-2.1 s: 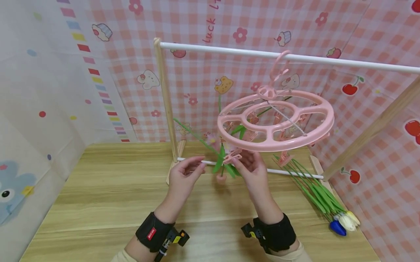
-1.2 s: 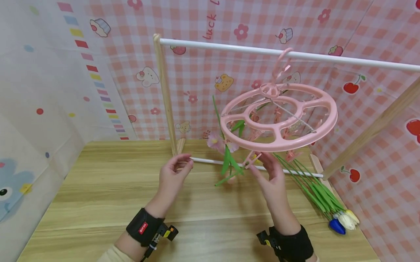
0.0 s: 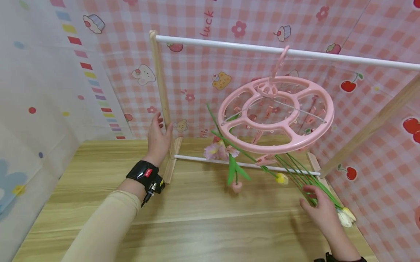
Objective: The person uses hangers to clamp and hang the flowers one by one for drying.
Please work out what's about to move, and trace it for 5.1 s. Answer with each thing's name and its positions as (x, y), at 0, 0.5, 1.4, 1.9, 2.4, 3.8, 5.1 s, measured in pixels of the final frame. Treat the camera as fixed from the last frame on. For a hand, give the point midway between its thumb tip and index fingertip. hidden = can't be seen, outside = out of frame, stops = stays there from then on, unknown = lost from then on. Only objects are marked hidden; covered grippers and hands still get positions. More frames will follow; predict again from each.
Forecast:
dark blue tulip: (304, 191) (304, 191) (306, 192) (304, 190) (301, 191) (288, 194) (268, 193)
left hand: (167, 118) (172, 122) (173, 122) (173, 123) (173, 123) (172, 123) (186, 139)
right hand: (296, 189) (297, 192) (297, 186) (295, 186) (295, 189) (281, 190) (259, 188)

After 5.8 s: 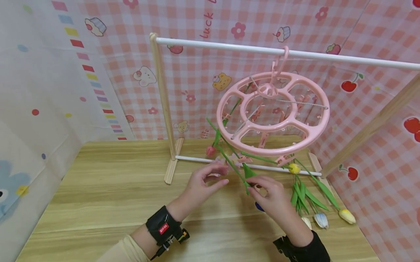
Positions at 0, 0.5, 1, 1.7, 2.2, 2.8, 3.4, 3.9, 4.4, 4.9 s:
dark blue tulip: (241, 178) (238, 179) (232, 179) (231, 178) (229, 179) (223, 181) (215, 179) stops
left hand: (226, 172) (226, 170) (226, 171) (226, 172) (222, 171) (215, 171) (205, 169) stops
right hand: (244, 182) (237, 180) (234, 182) (233, 182) (249, 181) (332, 149) (328, 127) (309, 130) (308, 127) (307, 134)

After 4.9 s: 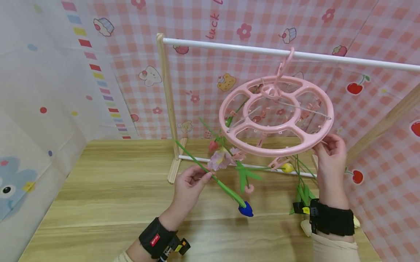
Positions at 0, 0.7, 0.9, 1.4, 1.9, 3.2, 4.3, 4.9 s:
dark blue tulip: (219, 181) (221, 184) (222, 184) (225, 181) (227, 175) (230, 166) (233, 167) (234, 164)
left hand: (209, 171) (211, 173) (212, 173) (215, 171) (218, 167) (222, 157) stops
right hand: (311, 136) (295, 149) (287, 153) (260, 155) (248, 153) (246, 155) stops

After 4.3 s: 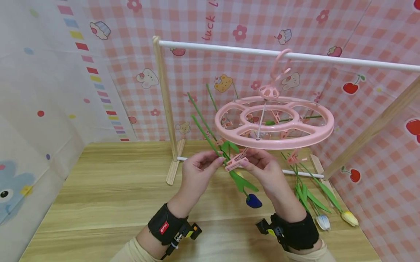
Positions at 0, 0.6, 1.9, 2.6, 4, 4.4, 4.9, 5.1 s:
dark blue tulip: (228, 167) (229, 163) (307, 144) stops
left hand: (220, 155) (217, 156) (201, 154) (178, 140) (172, 122) stops
right hand: (239, 155) (241, 154) (273, 164) (297, 177) (297, 199) (296, 198) stops

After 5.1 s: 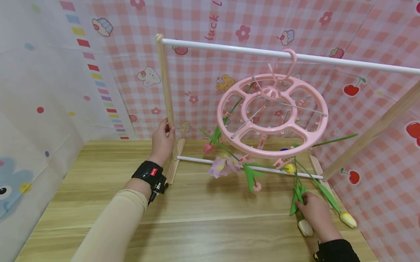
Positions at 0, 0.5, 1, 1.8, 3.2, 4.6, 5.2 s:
white tulip: (299, 196) (301, 196) (300, 198) (297, 198) (294, 196) (289, 196) (282, 195)
right hand: (294, 197) (301, 195) (301, 198) (294, 198) (294, 197) (288, 195) (281, 195)

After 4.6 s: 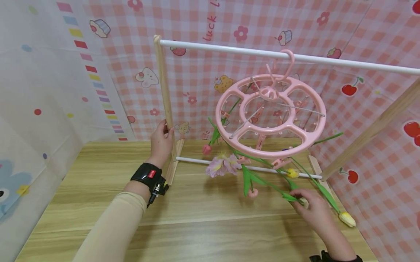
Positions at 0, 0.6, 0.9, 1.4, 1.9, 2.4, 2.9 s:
white tulip: (287, 196) (281, 195) (276, 193) (258, 189) (236, 185) (224, 181) (223, 181)
left hand: (173, 124) (165, 125) (170, 134) (197, 157) (217, 172) (220, 174) (216, 171)
right hand: (286, 195) (280, 195) (275, 194) (259, 190) (242, 188) (234, 187) (233, 187)

